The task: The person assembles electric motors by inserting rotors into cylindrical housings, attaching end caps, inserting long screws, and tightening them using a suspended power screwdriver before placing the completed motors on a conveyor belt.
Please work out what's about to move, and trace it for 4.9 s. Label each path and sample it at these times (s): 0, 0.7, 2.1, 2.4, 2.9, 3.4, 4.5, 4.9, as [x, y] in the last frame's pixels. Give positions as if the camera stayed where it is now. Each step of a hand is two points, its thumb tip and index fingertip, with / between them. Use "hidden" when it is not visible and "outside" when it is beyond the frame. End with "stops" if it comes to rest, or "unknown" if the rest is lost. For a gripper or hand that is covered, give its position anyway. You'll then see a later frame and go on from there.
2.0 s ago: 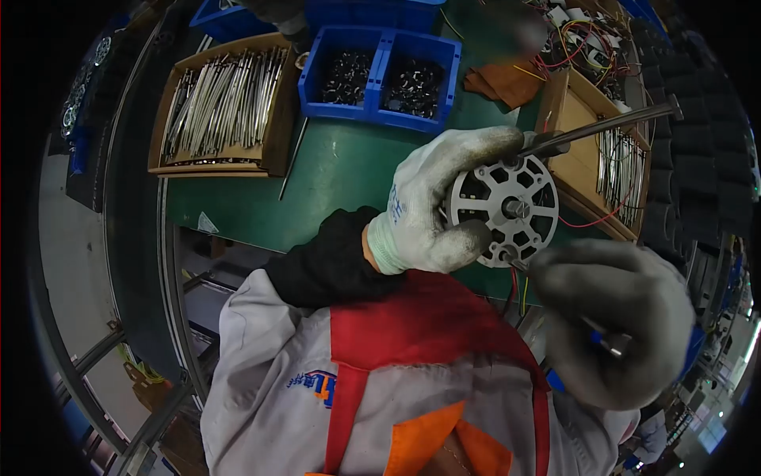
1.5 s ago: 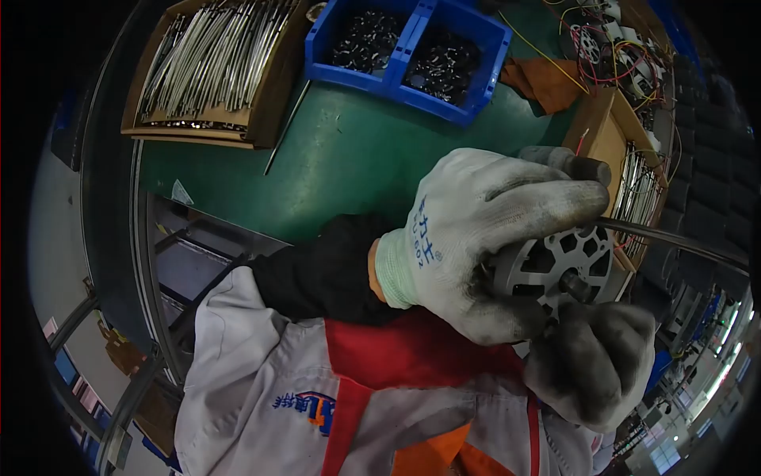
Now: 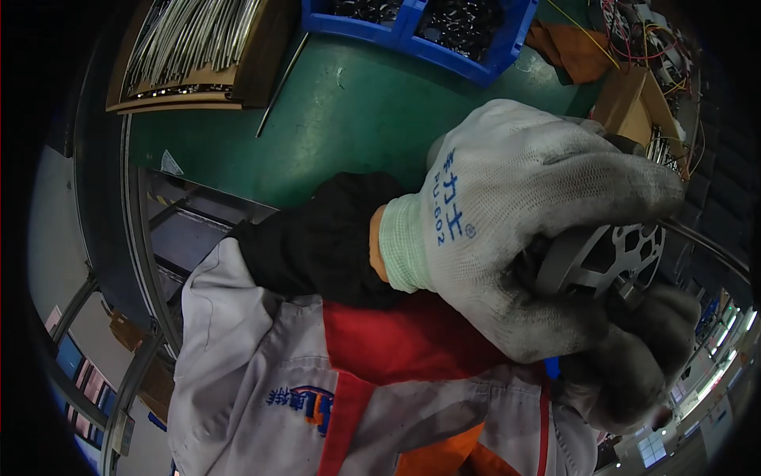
assembled gray electric motor: [601, 256] [607, 255] [610, 252] [602, 264] [604, 256] [598, 259] [599, 272] [598, 268]
left hand: [572, 332]/[659, 212] [586, 300]/[660, 195] [590, 328]/[648, 171] [565, 337]/[656, 192] [576, 329]/[656, 175] [569, 321]/[647, 176] [566, 270]/[634, 156] [568, 280]/[622, 147]
right hand: [542, 362]/[595, 321] [552, 369]/[590, 333] [629, 263]/[668, 197] [633, 290]/[652, 222] [632, 278]/[660, 210] [628, 271]/[660, 209] [648, 254]/[663, 204] unknown

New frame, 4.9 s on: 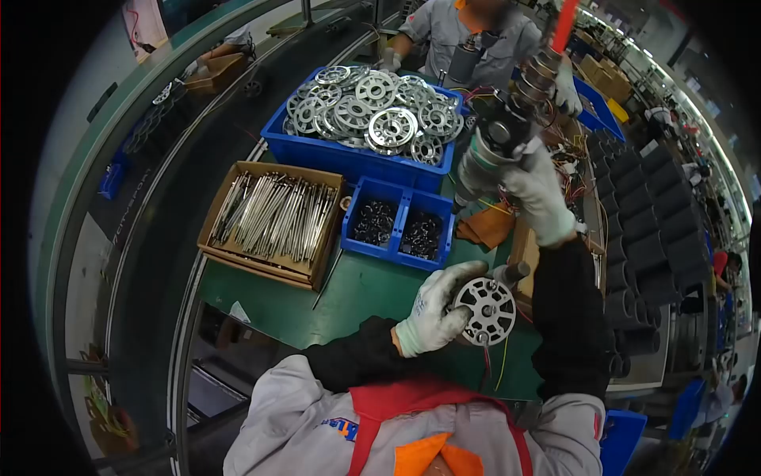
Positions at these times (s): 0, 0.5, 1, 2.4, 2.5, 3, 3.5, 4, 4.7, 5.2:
assembled gray electric motor: [484, 312] [484, 311] [484, 310] [481, 309] [483, 301] [471, 256] [465, 260] [458, 276] [478, 311] [479, 311]
power screwdriver: [499, 137] [604, 217] [576, 226] [639, 267] [621, 285] [621, 285] [621, 285] [621, 285] [575, 236] [567, 228]
left hand: [468, 317]/[476, 267] [469, 306]/[482, 270] [467, 306]/[480, 269] [480, 345]/[460, 265] [487, 340]/[468, 253] [499, 239]/[476, 196] [493, 242]/[468, 195] [490, 241]/[472, 194] [476, 351]/[468, 266] [477, 355]/[470, 269]
right hand: [502, 167]/[506, 117] [565, 239]/[562, 218] [512, 261]/[531, 232] [587, 287]/[626, 245] [587, 313]/[647, 301] [441, 298]/[467, 266] [432, 305]/[474, 271] [501, 362]/[615, 317] [548, 244]/[562, 176] [517, 249]/[536, 181]

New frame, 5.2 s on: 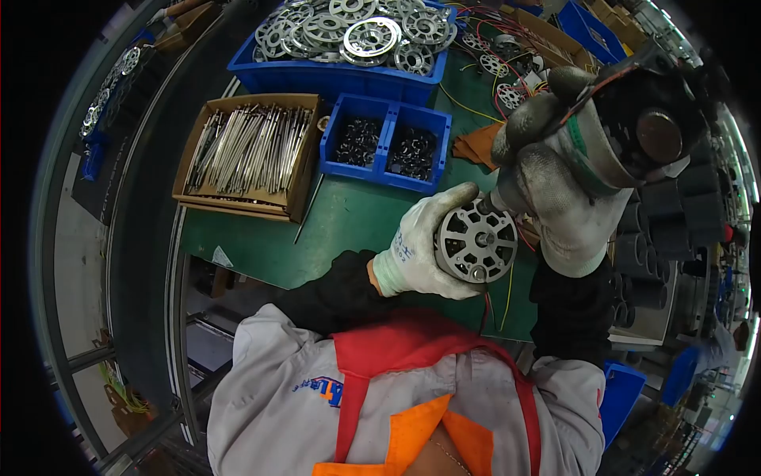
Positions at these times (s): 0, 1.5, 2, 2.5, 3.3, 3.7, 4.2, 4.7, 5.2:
assembled gray electric motor: [477, 242] [474, 241] [473, 253] [425, 235] [314, 262] [164, 249] [150, 209] [147, 187] [142, 201]
power screwdriver: [601, 137] [656, 180] [429, 80] [395, 54] stops
round silver end cap: [371, 38] [371, 38] [371, 38] [371, 38] [371, 38] [371, 38] [371, 38] [367, 35] [441, 265]
left hand: [475, 296]/[465, 189] [463, 284]/[470, 190] [458, 285]/[447, 193] [430, 279]/[443, 231] [261, 298]/[346, 171] [189, 238]/[164, 224] [162, 225]/[135, 218] [152, 188]/[129, 187] [338, 160]/[344, 148]
right hand: [527, 158]/[553, 66] [612, 207]/[615, 75] [541, 183]/[593, 98] [570, 228]/[599, 195] [405, 327]/[402, 316] [372, 307]/[352, 293] [367, 288]/[353, 273] [370, 54]/[363, 27] [460, 281]/[446, 253]

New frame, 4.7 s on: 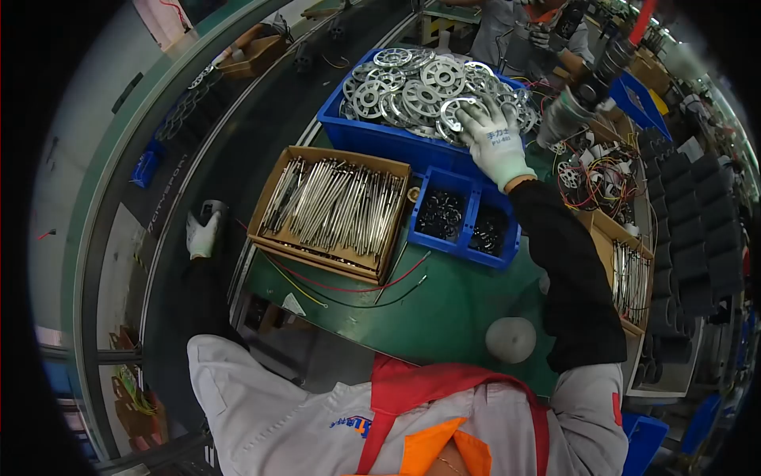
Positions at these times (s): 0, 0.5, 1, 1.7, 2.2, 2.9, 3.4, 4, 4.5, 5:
assembled gray electric motor: [213, 215] [220, 235] [220, 235] hidden hidden hidden hidden hidden hidden hidden
round silver end cap: [461, 115] [513, 334] [516, 336] [515, 335] [515, 335] [515, 335] [521, 316] [517, 319] [511, 324] [520, 323]
copper-wound rotor: hidden hidden hidden hidden [619, 448] [622, 382] [591, 357] [571, 330] [546, 316] [512, 314]
stepped cylindrical metal tool: [566, 278] [566, 278] [566, 278] [566, 278] [566, 278] [566, 278] [566, 278] [566, 278] [566, 278] [645, 302]
left hand: [217, 217]/[191, 209] [436, 236]/[442, 226] [483, 236]/[485, 220] [487, 239]/[492, 229] [514, 256]/[509, 248] [505, 365]/[515, 311] [521, 345]/[523, 288] [516, 338]/[527, 294] [515, 341]/[526, 291] [514, 339]/[518, 298]
right hand: [465, 136]/[461, 109] [528, 348]/[522, 325] [520, 368]/[533, 340] [613, 475]/outside [608, 457]/[613, 465] [621, 387]/[636, 365] [589, 362]/[606, 337] [561, 331]/[574, 313] [547, 320]/[565, 287] [632, 316]/[650, 278]

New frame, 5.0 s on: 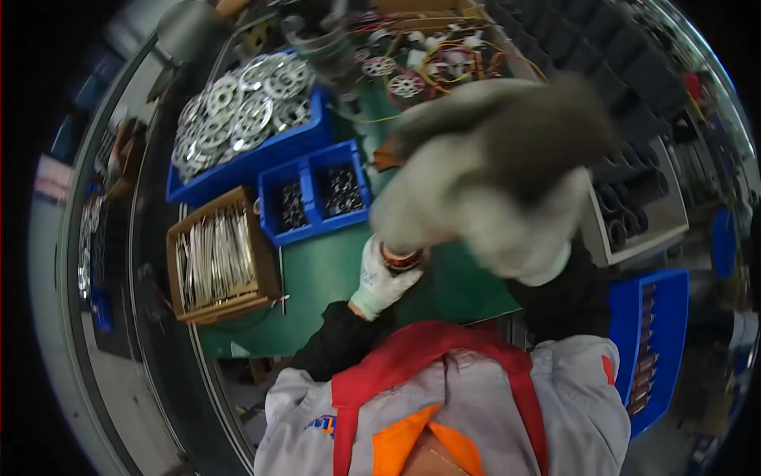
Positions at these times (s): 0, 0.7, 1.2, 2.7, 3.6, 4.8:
stepped cylindrical metal tool: [487, 161] [367, 232] [367, 232] hidden [419, 243] [411, 180]
gray cylindrical motor housing: hidden [661, 74] [657, 102] [238, 335] [370, 265] [409, 254]
left hand: [417, 279]/[400, 237] [372, 313]/[367, 292] [472, 291]/[482, 266] [434, 355]/[417, 224] [427, 278]/[374, 208] [413, 282]/[378, 232]
right hand: [409, 203]/[414, 132] [666, 66]/[674, 56] [656, 119]/[663, 107] [397, 276]/[389, 187] [373, 272]/[348, 221] [437, 276]/[433, 188]

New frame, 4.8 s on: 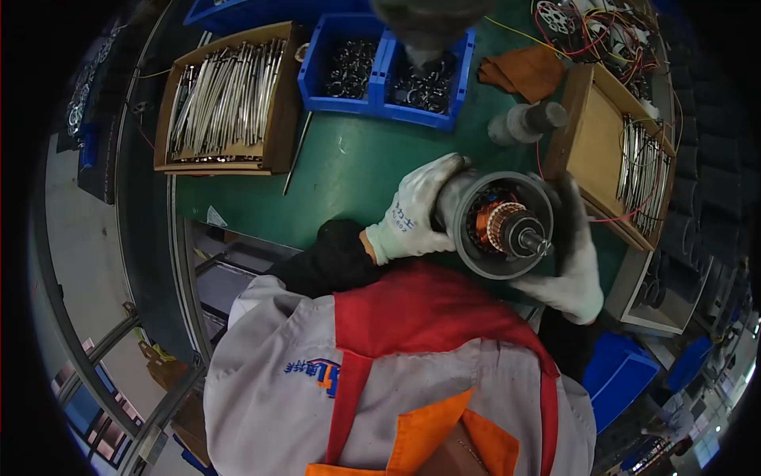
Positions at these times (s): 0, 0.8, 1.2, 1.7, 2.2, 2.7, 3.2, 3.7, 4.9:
end cap with brushes and wires: hidden hidden hidden hidden hidden outside [662, 274] [631, 316] [607, 332]
left hand: [464, 240]/[458, 162] [468, 243]/[462, 163] [292, 85]/[299, 67] [367, 41]/[373, 17] [383, 185]/[387, 158] [510, 263]/[558, 249] [465, 350]/[513, 358] [590, 360]/[610, 310] [577, 334]/[585, 321]
right hand: [512, 274]/[565, 168] [534, 210]/[510, 171] [470, 254]/[510, 179] [631, 224]/[663, 160] [575, 1]/[584, 2] [661, 42]/[652, 36] [697, 327]/[696, 284] [637, 353]/[650, 340] [606, 310]/[586, 269]

